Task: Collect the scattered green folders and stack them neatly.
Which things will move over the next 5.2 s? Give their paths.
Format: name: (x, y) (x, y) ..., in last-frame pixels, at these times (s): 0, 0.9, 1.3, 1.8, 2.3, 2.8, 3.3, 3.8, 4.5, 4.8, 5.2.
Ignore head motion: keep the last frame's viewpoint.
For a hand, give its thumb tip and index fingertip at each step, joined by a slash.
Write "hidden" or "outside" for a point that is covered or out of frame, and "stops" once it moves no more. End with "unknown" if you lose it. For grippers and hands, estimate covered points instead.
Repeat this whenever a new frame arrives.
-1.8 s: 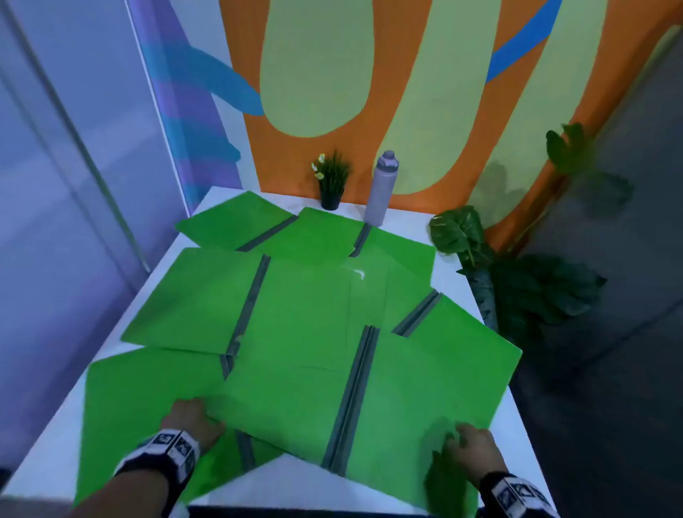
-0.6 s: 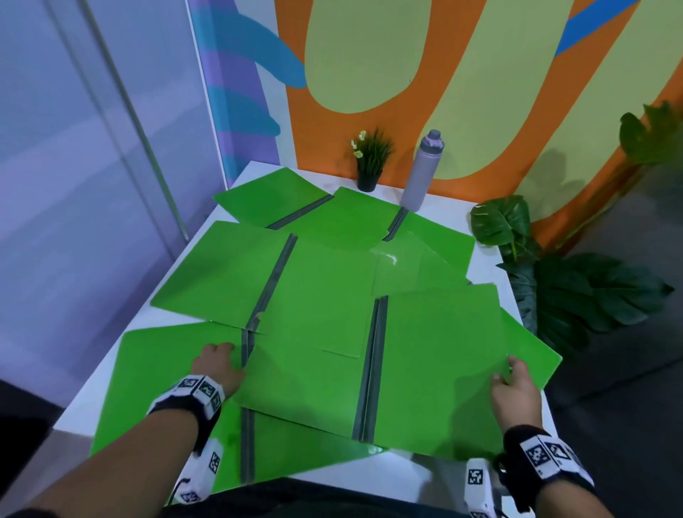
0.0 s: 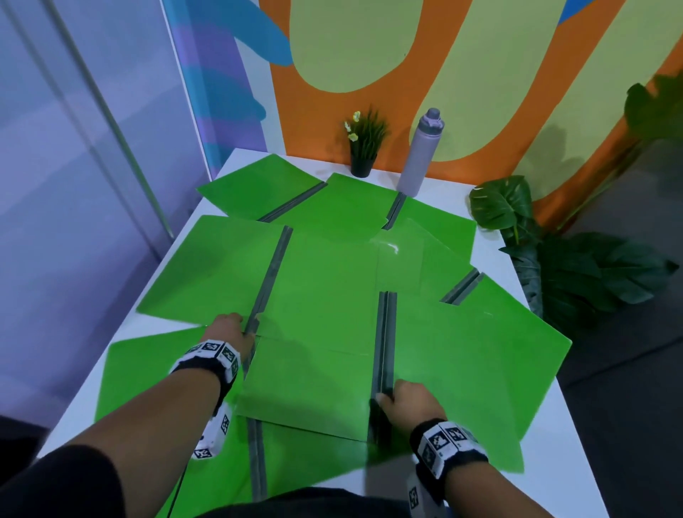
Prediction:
green folder with grey spine: (384, 365) (441, 302) (433, 219) (327, 348) (315, 351) (366, 362) (410, 305) (397, 297) (339, 280) (266, 269) (276, 272)
green folder with grey spine: (269, 279) (269, 271) (271, 208) (267, 395) hidden hidden hidden hidden hidden hidden hidden
green folder with grey spine: (252, 427) (252, 427) (252, 427) (252, 427) (252, 427) (248, 406) (268, 325) (298, 334) hidden hidden hidden
left hand: (251, 336)/(240, 332) (249, 305)/(246, 303) (221, 254)/(219, 237) (251, 370)/(251, 392) (285, 370)/(264, 339) (255, 382)/(219, 373) (219, 289)/(211, 296) (294, 289)/(305, 273) (283, 310)/(275, 293) (219, 300)/(207, 281) (225, 300)/(217, 276)
right hand: (377, 393)/(390, 405) (466, 327)/(462, 337) (467, 268)/(471, 275) (377, 361)/(369, 355) (372, 369)/(385, 333) (436, 359)/(435, 341) (473, 329)/(483, 324) (448, 322)/(446, 316) (397, 304)/(406, 285) (366, 302)/(375, 277) (361, 332)/(362, 304)

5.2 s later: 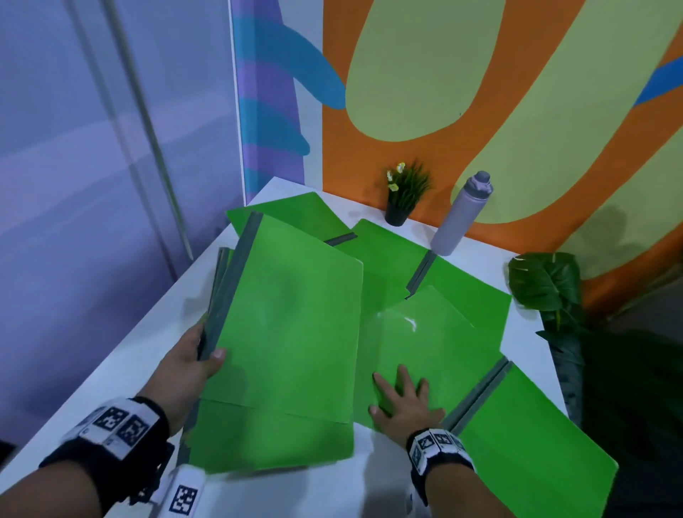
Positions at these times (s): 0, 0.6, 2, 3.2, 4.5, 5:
green folder with grey spine: (286, 326) (361, 383) (374, 423) (368, 394) (293, 383) hidden
green folder with grey spine: (329, 239) (329, 239) (281, 319) hidden hidden hidden
green folder with grey spine: (473, 397) (492, 451) (492, 451) (492, 451) (511, 372) (362, 405)
left hand: (224, 350)/(222, 320) (291, 396)/(293, 356) (252, 327)/(248, 327) (284, 396)/(287, 393) (235, 411)/(224, 389) (255, 405)/(260, 415)
right hand: (368, 408)/(374, 373) (412, 418)/(432, 414) (424, 453)/(446, 433) (421, 423)/(448, 403) (584, 440)/(579, 414) (342, 442)/(341, 423)

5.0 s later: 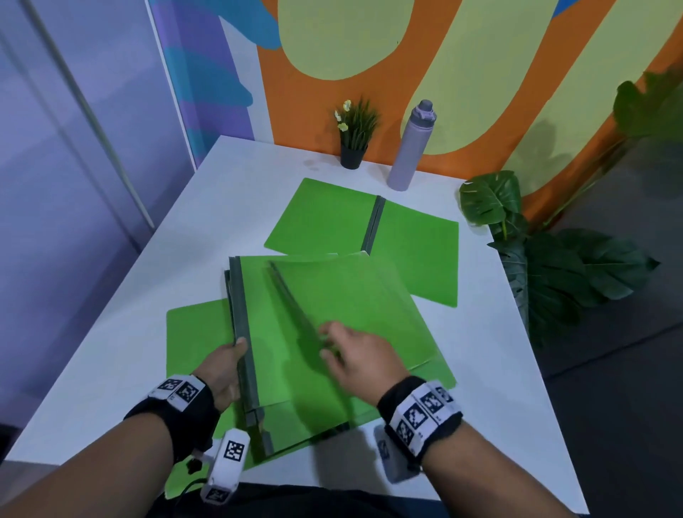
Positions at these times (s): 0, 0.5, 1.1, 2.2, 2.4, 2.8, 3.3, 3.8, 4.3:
green folder with grey spine: (341, 318) (320, 350) (365, 323) (371, 330) (366, 329) (389, 280) hidden hidden hidden
green folder with grey spine: (219, 347) (219, 347) (274, 366) (232, 353) (231, 352) (257, 189) (308, 320) (276, 321) (268, 309)
green folder with grey spine: (371, 235) (371, 235) (371, 235) (371, 235) (371, 235) (371, 235) (371, 235) (367, 227) (395, 286)
left hand: (247, 341)/(253, 351) (282, 342)/(247, 349) (288, 336)/(270, 330) (240, 365)/(214, 354) (219, 362)/(215, 365) (189, 227)/(184, 225) (253, 326)/(231, 321) (225, 333)/(203, 310) (220, 325)/(199, 308)
right hand: (329, 346)/(326, 333) (354, 394)/(334, 362) (428, 319)/(438, 305) (433, 334)/(428, 321) (429, 334)/(424, 321) (446, 310)/(446, 294) (376, 324)/(365, 306) (390, 300)/(389, 276) (441, 332)/(441, 331)

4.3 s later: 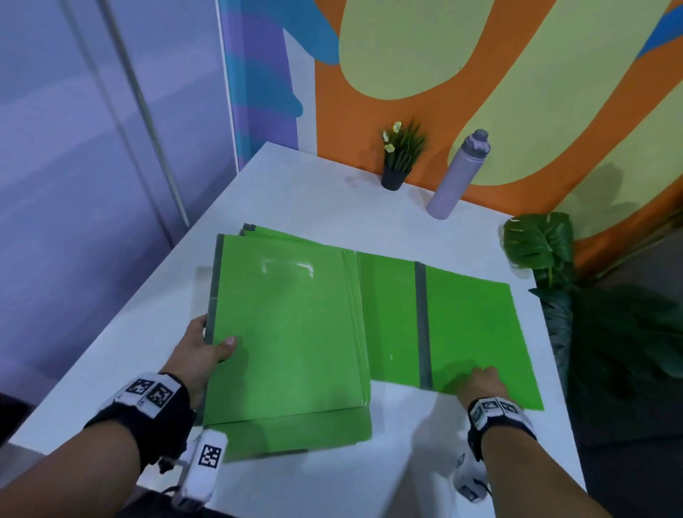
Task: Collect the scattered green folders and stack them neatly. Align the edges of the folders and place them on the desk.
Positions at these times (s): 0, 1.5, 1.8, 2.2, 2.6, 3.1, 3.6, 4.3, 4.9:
green folder with grey spine: (286, 329) (266, 376) (261, 373) hidden hidden hidden hidden hidden hidden
green folder with grey spine: (423, 325) (328, 358) (311, 363) (362, 312) (355, 362) (348, 359) (340, 356) (344, 351) (331, 282)
left hand: (236, 339)/(218, 317) (274, 344)/(256, 365) (274, 373)/(255, 364) (285, 327)/(288, 289) (284, 347)/(277, 280) (308, 318)/(291, 270) (303, 297)/(286, 281) (309, 346)/(295, 311) (291, 276)/(276, 267)
right hand: (467, 383)/(467, 381) (363, 418)/(344, 386) (348, 412)/(335, 377) (424, 331)/(444, 305) (435, 363)/(447, 308) (436, 336)/(457, 295) (344, 298)/(334, 274) (434, 332)/(434, 319) (409, 333)/(404, 316)

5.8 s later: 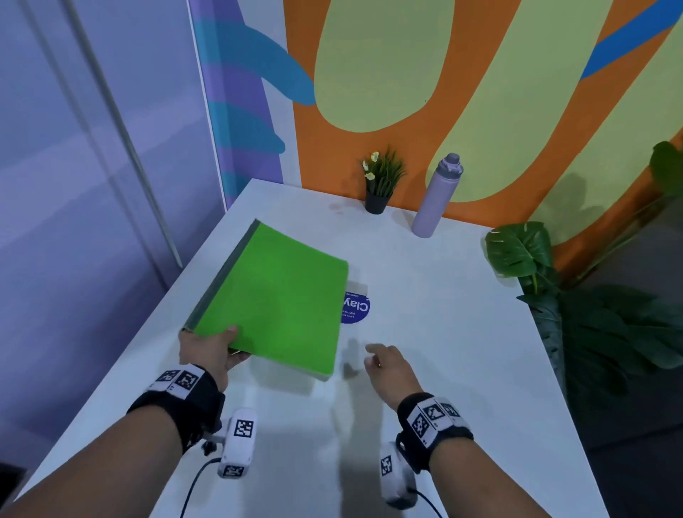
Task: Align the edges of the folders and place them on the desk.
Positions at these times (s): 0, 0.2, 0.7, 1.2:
green folder with grey spine: (277, 297) (268, 307) (283, 266) (289, 258)
left hand: (235, 328)/(214, 323) (229, 334)/(221, 337) (253, 286)/(232, 288) (261, 304)/(257, 296)
right hand: (369, 357)/(368, 347) (374, 407)/(371, 376) (377, 402)/(372, 388) (379, 413)/(370, 388)

